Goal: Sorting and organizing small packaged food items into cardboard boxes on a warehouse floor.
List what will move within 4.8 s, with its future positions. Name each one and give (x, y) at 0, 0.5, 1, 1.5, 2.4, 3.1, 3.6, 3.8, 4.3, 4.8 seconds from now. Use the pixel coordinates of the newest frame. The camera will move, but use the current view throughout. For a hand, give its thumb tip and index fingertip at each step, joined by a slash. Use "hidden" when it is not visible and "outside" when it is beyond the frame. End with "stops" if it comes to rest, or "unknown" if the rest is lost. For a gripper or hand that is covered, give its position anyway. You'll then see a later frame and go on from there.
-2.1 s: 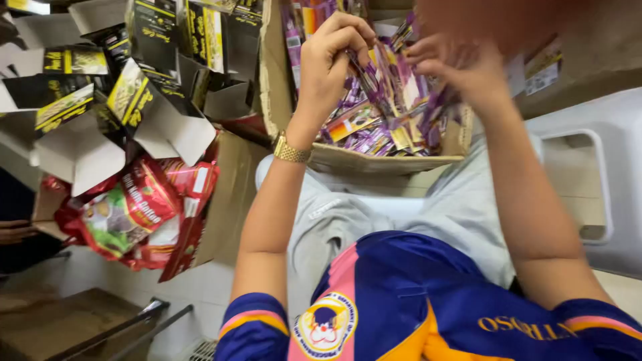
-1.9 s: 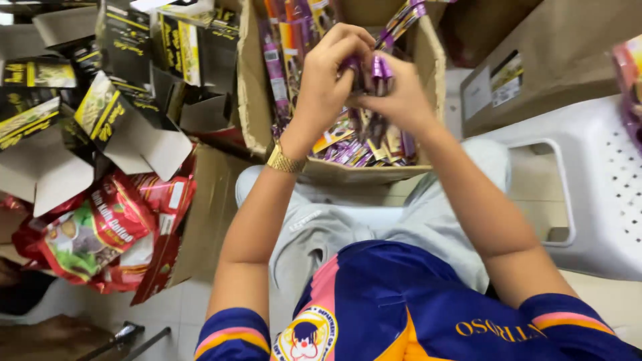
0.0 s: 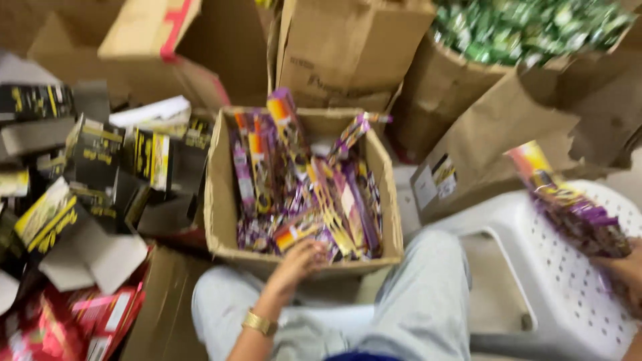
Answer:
purple sachet bundle: (617, 256) (388, 201) (366, 248) (367, 259) (366, 250) (360, 251) (340, 252) hidden hidden hidden
yellow-orange plastic pouch of sachets: (567, 206) (322, 137) (254, 196) (264, 203) (251, 200) (257, 198) (249, 194) (250, 194) (254, 201) (277, 201)
left hand: (317, 249)/(323, 247) (367, 197)/(367, 177) (255, 206)/(282, 196) (265, 211)/(289, 209) (271, 217)/(295, 200) (295, 221)/(305, 207) (294, 213)/(304, 202) (297, 215)/(307, 200) (287, 220)/(299, 206) (307, 215)/(323, 206)
right hand: (602, 267)/(612, 260) (378, 209)/(380, 189) (354, 242)/(360, 217) (345, 272)/(335, 233) (333, 249)/(335, 221) (310, 247)/(315, 199) (323, 247)/(319, 200) (319, 241)/(315, 194) (330, 251)/(331, 219) (300, 232)/(302, 214)

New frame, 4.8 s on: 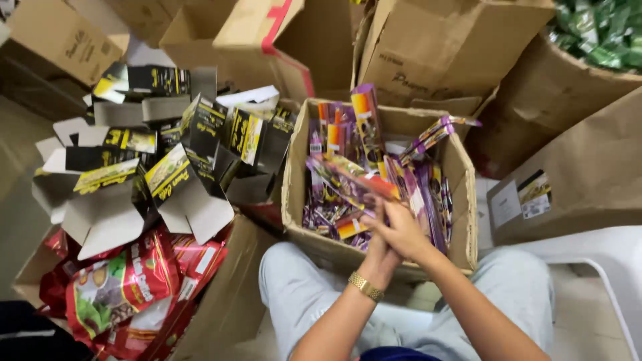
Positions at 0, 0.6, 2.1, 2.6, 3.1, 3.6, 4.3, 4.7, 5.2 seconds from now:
yellow-orange plastic pouch of sachets: (356, 183) (373, 213) (333, 173) stops
long strip of purple sachets: hidden hidden (365, 181) (410, 108) (364, 174) (413, 108) (404, 111) (383, 85) (403, 109)
left hand: (380, 203)/(395, 197) (365, 241)/(375, 235) (313, 228)/(314, 219) (373, 163)/(370, 157) (369, 147)/(377, 146) (348, 164)/(350, 152) (386, 146)/(391, 122) (411, 62)/(400, 38) (421, 151)/(397, 98)
right hand: (375, 213)/(378, 198) (372, 181)/(373, 177) (368, 196)/(379, 191) (412, 127)/(413, 107) (391, 186)/(391, 156) (449, 113)/(439, 93) (435, 179)/(422, 167) (380, 123)/(378, 83) (384, 44)/(394, 78)

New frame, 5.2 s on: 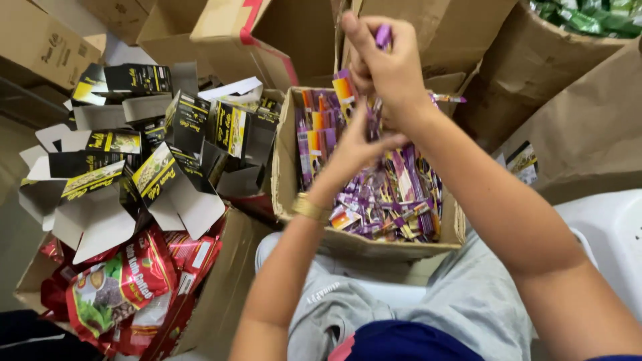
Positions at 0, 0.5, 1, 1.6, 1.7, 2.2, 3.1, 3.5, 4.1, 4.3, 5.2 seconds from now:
long strip of purple sachets: (379, 90) (369, 120) (387, 159) (358, 172) (361, 175) (349, 150) (529, 118) (398, 161) (459, 122) (503, 142) (388, 178)
left hand: (403, 133)/(374, 79) (357, 73)/(361, 93) (392, 147)/(392, 164) (328, 116)/(344, 129) (323, 114)/(339, 129) (354, 125)/(366, 140) (388, 205)/(391, 195) (368, 165)/(375, 148) (386, 192)/(386, 174) (363, 188)/(369, 181) (377, 166)/(378, 145)
right hand: (350, 23)/(366, 58) (368, 142)/(365, 151) (403, 114)/(378, 122) (363, 214)/(367, 194) (366, 216)/(372, 201) (372, 177)/(378, 157) outside/(622, 63) (410, 176)/(416, 152) (486, 87)/(484, 81) (557, 92)/(554, 95) (387, 205)/(394, 176)

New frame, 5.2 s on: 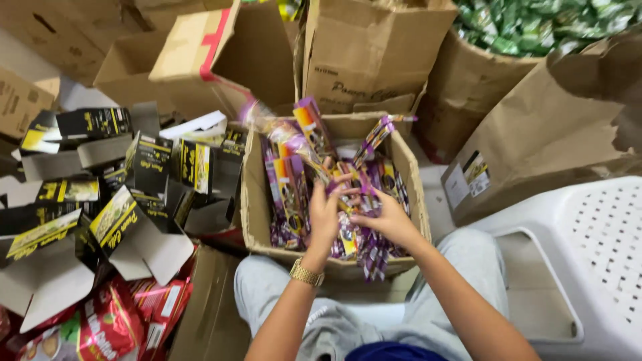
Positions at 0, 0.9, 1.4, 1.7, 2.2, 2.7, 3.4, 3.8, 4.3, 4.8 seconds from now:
long strip of purple sachets: (351, 196) (405, 192) outside outside outside outside outside outside outside outside
flat yellow-orange plastic pouch: hidden hidden hidden hidden hidden hidden hidden (478, 127) (576, 160) (573, 162)
left hand: (338, 186)/(337, 166) (373, 157)/(380, 150) (384, 207)/(387, 197) (398, 238)/(394, 228) (386, 249)/(384, 250) (388, 231)/(386, 231) (388, 229)/(387, 229) (511, 137)/(499, 136) outside/(624, 222) (625, 227)/(630, 217)
right hand: (354, 221)/(357, 193) (386, 191)/(398, 172) (604, 186)/(614, 181) (617, 204)/outside (618, 245)/outside (622, 232)/outside (616, 227)/outside outside outside outside

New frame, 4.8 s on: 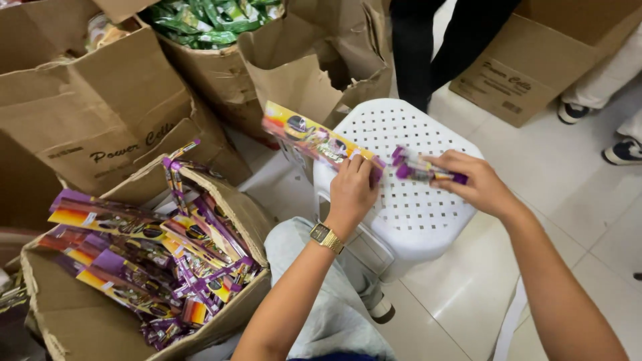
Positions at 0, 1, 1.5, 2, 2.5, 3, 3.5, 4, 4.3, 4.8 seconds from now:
long strip of purple sachets: (426, 168) (420, 173) (449, 180) hidden hidden hidden hidden hidden hidden hidden
flat yellow-orange plastic pouch: (321, 142) (325, 155) (372, 156) (366, 140) (304, 170) (150, 244) stops
long strip of purple sachets: hidden hidden hidden hidden (244, 303) (17, 259) outside (4, 263) (22, 257) (80, 283)
left hand: (374, 180)/(370, 171) (386, 186)/(389, 158) (434, 197)/(435, 179) (297, 328)/(295, 304) outside (22, 288)/(5, 270) outside (12, 259)/(18, 234) (11, 236)/(45, 247) (83, 261)/(123, 260)
right hand: (430, 183)/(422, 151) (399, 180)/(398, 160) (443, 198)/(446, 168) (367, 209)/(368, 182) (254, 290)/(253, 286) (33, 279)/(34, 261) outside outside outside (5, 237)/(45, 255)

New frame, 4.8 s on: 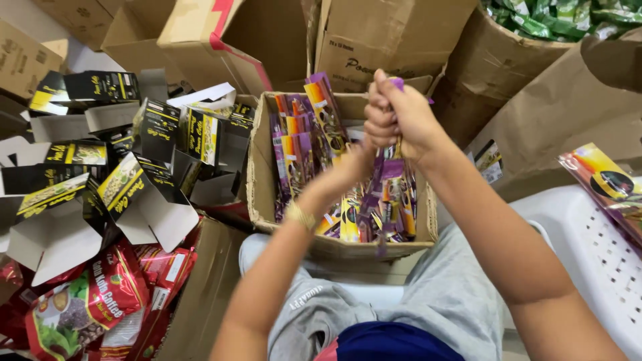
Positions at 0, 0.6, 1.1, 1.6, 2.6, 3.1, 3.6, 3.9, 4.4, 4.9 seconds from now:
long strip of purple sachets: (389, 150) (363, 141) (370, 130) (323, 112) hidden (374, 66) (353, 101) (415, 105) (356, 169) (395, 136)
left hand: (374, 131)/(387, 151) (367, 74)/(367, 102) (358, 70)/(372, 86) (318, 53)/(322, 63) (310, 194)/(306, 180) (328, 1)/outside (251, 131)/(256, 129) (314, 212)/(313, 209) (353, 160)/(357, 131) (366, 209)/(353, 187)
right hand: (379, 77)/(387, 110) (393, 131)/(363, 153) (380, 137)/(362, 143) (365, 199)/(358, 180) unknown

